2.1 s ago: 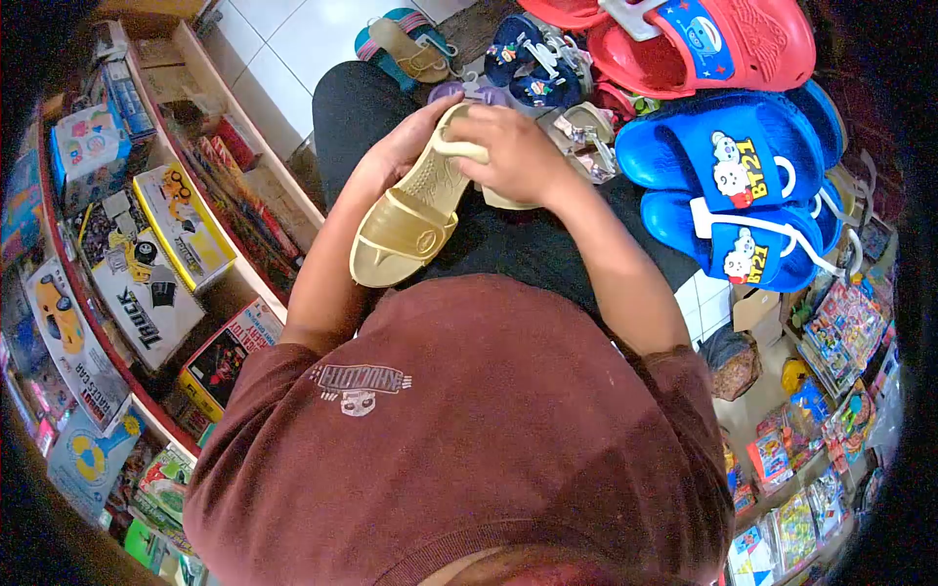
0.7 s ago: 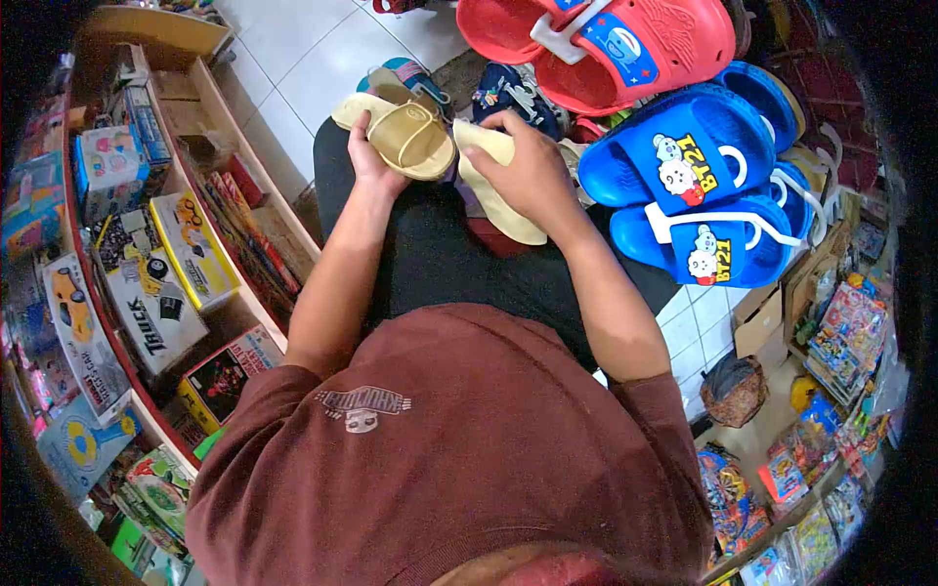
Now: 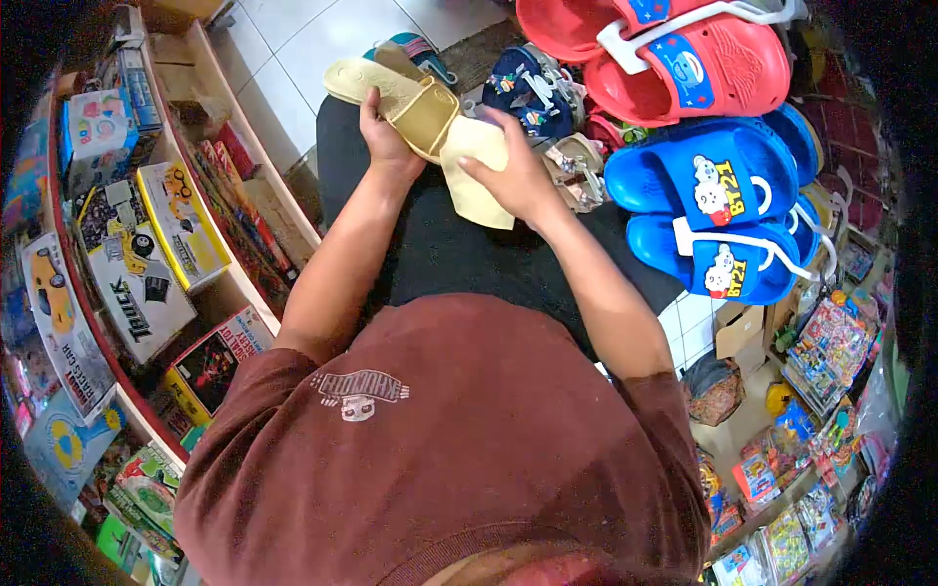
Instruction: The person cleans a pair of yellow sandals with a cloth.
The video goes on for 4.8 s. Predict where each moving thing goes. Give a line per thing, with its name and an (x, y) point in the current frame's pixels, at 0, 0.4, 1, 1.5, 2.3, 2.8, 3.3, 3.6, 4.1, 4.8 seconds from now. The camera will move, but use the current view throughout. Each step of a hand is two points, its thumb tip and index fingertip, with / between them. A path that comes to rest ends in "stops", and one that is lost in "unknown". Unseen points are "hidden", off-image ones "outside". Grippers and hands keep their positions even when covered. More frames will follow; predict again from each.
yellow slide sandal: (402, 105) (405, 103) (406, 106) (423, 84) (466, 114) (467, 117) (483, 149) (422, 110) (478, 143) (476, 152)
pale yellow cloth: (475, 176) (478, 197) (483, 190) (461, 145) (516, 139) (490, 135) (512, 93) (457, 110) (520, 116) (496, 124)
left hand: (374, 88)/(407, 68) (381, 87)/(419, 74) (371, 84)/(411, 68) (435, 85)/(470, 91) (462, 88)/(489, 95) (473, 97)/(490, 93) (485, 110)/(501, 120) (376, 73)/(440, 63) (480, 101)/(504, 124) (463, 79)/(501, 94)
right hand: (464, 153)/(484, 116) (470, 175)/(474, 149) (475, 174)/(469, 153) (456, 170)/(475, 101) (538, 79)/(493, 95) (465, 129)/(482, 79) (499, 103)/(535, 53) (454, 140)/(451, 91) (532, 84)/(521, 57) (476, 123)/(498, 69)

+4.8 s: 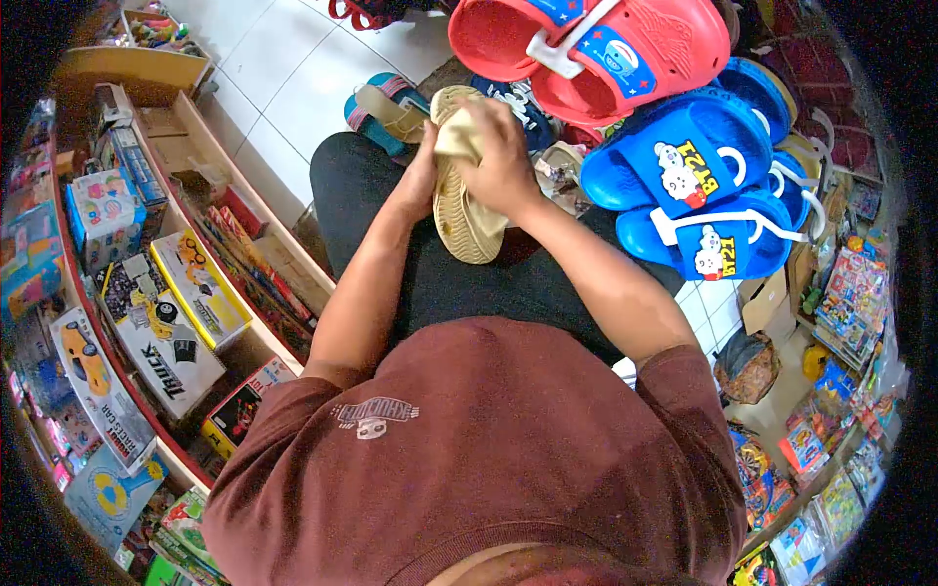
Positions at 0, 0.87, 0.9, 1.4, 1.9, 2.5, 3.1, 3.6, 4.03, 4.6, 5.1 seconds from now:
yellow slide sandal: (456, 183) (455, 183) (454, 184) (442, 158) (348, 147) (473, 193) (453, 154) (435, 136) (439, 138) (452, 140) (472, 182)
pale yellow cloth: (466, 154) (470, 133) (467, 136) (458, 172) (505, 168) (482, 153) (458, 151) (449, 155) (448, 143) (437, 139) (471, 125)
left hand: (428, 117)/(470, 122) (424, 115)/(470, 123) (425, 115)/(471, 123) (406, 114)/(453, 117) (287, 146)/(328, 113) (448, 127)/(480, 131) (418, 117)/(457, 124) (402, 114)/(445, 121) (413, 113)/(453, 125) (435, 116)/(463, 116) (459, 125)/(474, 121)
right hand: (448, 157)/(455, 101) (463, 152)/(464, 104) (463, 154)/(464, 107) (453, 183)/(446, 139) (497, 123)/(503, 108) (469, 150)/(473, 109) (457, 163)/(444, 126) (453, 170)/(431, 135) (455, 164)/(437, 126) (436, 169)/(415, 130) (459, 130)/(465, 86)

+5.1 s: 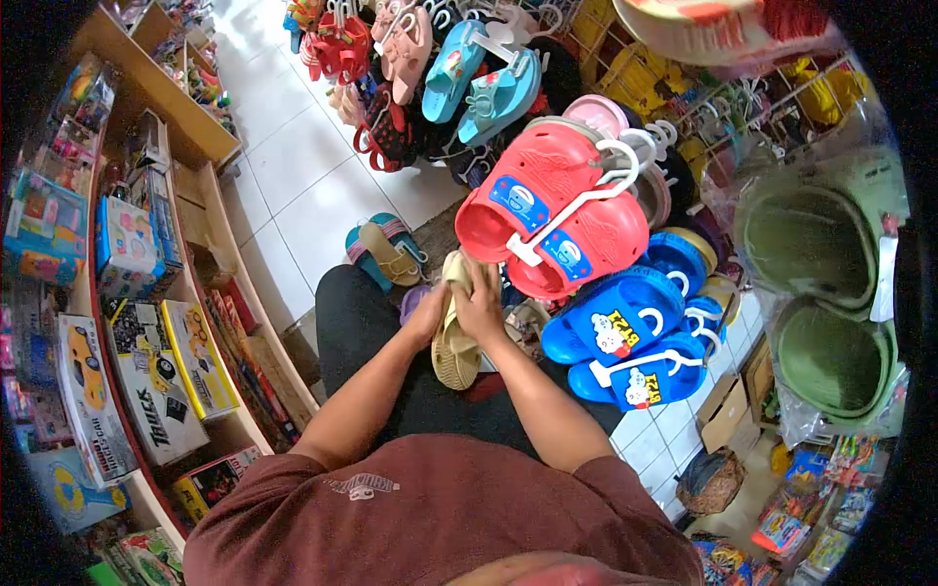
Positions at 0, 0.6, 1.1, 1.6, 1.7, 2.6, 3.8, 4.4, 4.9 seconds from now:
yellow slide sandal: (453, 331) (451, 329) (452, 334) (451, 316) (442, 312) (435, 311) (445, 310) (424, 294) (422, 292)
pale yellow cloth: (459, 286) (461, 284) (461, 284) (489, 297) (479, 301) (473, 295) (476, 290) (458, 308) (458, 308)
left hand: (448, 283)/(460, 280) (443, 278)/(460, 272) (438, 276)/(460, 277) (438, 271)/(451, 282) (434, 273)/(439, 283) (411, 262)/(451, 263) (416, 265)/(459, 273) (380, 269)/(431, 261) (383, 268)/(432, 260)
right hand: (449, 288)/(458, 253) (455, 289)/(467, 254) (457, 290)/(464, 260) (496, 267)/(465, 260) (491, 270)/(460, 264) (482, 294)/(475, 260) (480, 272)/(490, 243) (452, 294)/(452, 270) (447, 293)/(449, 263)

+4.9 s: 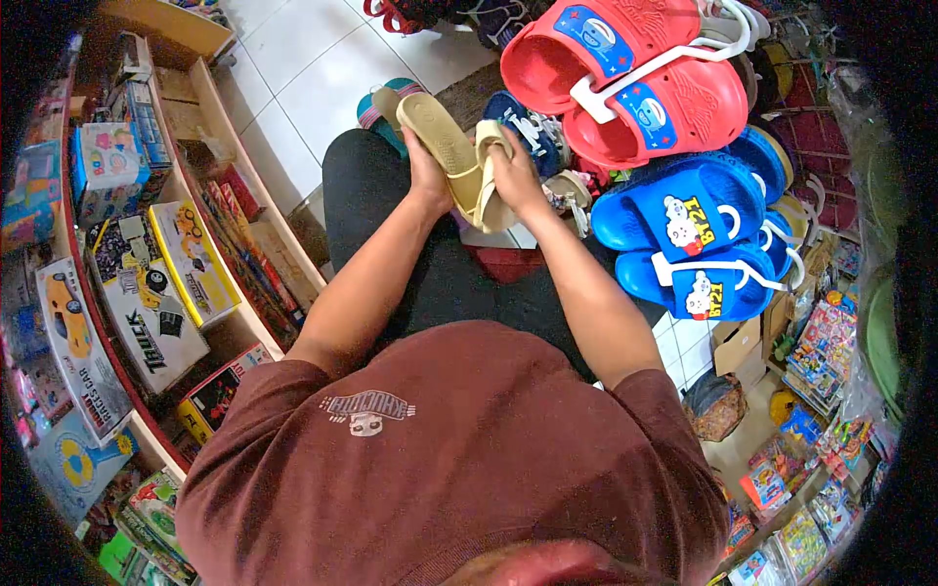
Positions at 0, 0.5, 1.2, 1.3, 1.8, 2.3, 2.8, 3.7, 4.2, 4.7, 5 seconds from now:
yellow slide sandal: (447, 154) (450, 158) (454, 164) (461, 168) (477, 201) (469, 184) (477, 198) (474, 186) (479, 190) (484, 206) (444, 151)
pale yellow cloth: (491, 173) (483, 170) (515, 153) (516, 155) (470, 156) (482, 165) (482, 138) (481, 154) (501, 138) (514, 131) (514, 141)
left hand: (400, 126)/(460, 118) (404, 125)/(463, 121) (400, 120)/(466, 118) (411, 115)/(474, 117) (470, 139)/(487, 146) (442, 120)/(487, 137) (461, 128)/(495, 138) (449, 123)/(493, 139) (455, 128)/(492, 146) (476, 139)/(504, 166) (423, 119)/(459, 124)
right hand: (478, 155)/(481, 122) (479, 154)/(480, 124) (518, 132)/(509, 122) (528, 127)/(505, 113) (469, 176)/(475, 130) (509, 169)/(488, 139) (473, 159)/(497, 111) (485, 171)/(485, 134) (492, 149)/(503, 118) (507, 134)/(523, 104) (505, 138)/(521, 112)

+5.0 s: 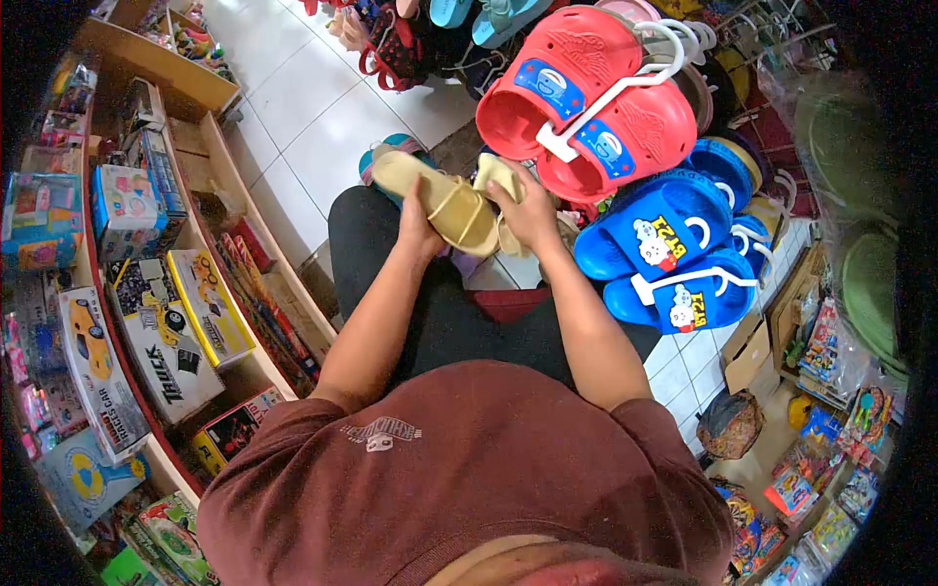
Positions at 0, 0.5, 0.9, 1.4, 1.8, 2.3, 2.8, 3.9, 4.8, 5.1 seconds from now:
pale yellow cloth: (500, 188) (465, 206) (466, 207) (483, 199) (471, 210) (465, 218) (458, 219) (457, 223) (443, 232) (473, 205)
left hand: (417, 174)/(450, 176) (427, 177)/(448, 176) (434, 182)/(451, 182) (441, 184)/(457, 183) (439, 185)/(455, 185) (442, 188)/(458, 188) (439, 191)/(455, 193) (426, 187)/(454, 188) stops
right hand: (491, 186)/(504, 160) (466, 212)/(472, 179) (462, 219)/(464, 186) (478, 204)/(484, 176) (468, 217)/(473, 189) (456, 222)/(463, 200) (452, 220)/(462, 206) (450, 227)/(460, 211) (439, 243)/(444, 223) (464, 204)/(479, 181)

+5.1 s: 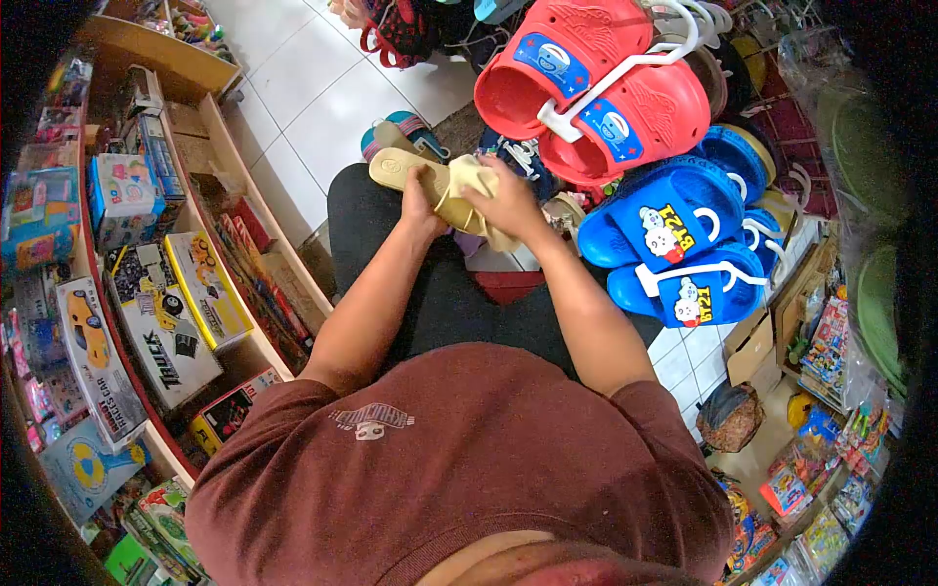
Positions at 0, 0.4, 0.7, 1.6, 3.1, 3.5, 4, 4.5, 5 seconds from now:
yellow slide sandal: (432, 188) (430, 169) (425, 174) (447, 236) (458, 230) (457, 231) (459, 232) (462, 238) (459, 228)
pale yellow cloth: (473, 185) (481, 189) (496, 188) (475, 196) (484, 192) (473, 190) (482, 188) (458, 198) (484, 178)
left hand: (424, 163)/(450, 164) (430, 158)/(457, 156) (351, 179)/(426, 140) (404, 181)/(443, 172) (437, 176)/(456, 175) (433, 175)/(463, 177) (429, 171)/(462, 176) stops
right hand: (464, 184)/(481, 160) (492, 154)/(462, 156) (514, 150)/(483, 146) (474, 184)/(475, 173) (475, 171)/(491, 152) (462, 182)/(476, 152) (469, 180)/(482, 151) (449, 203)/(453, 168) (473, 176)/(487, 147)

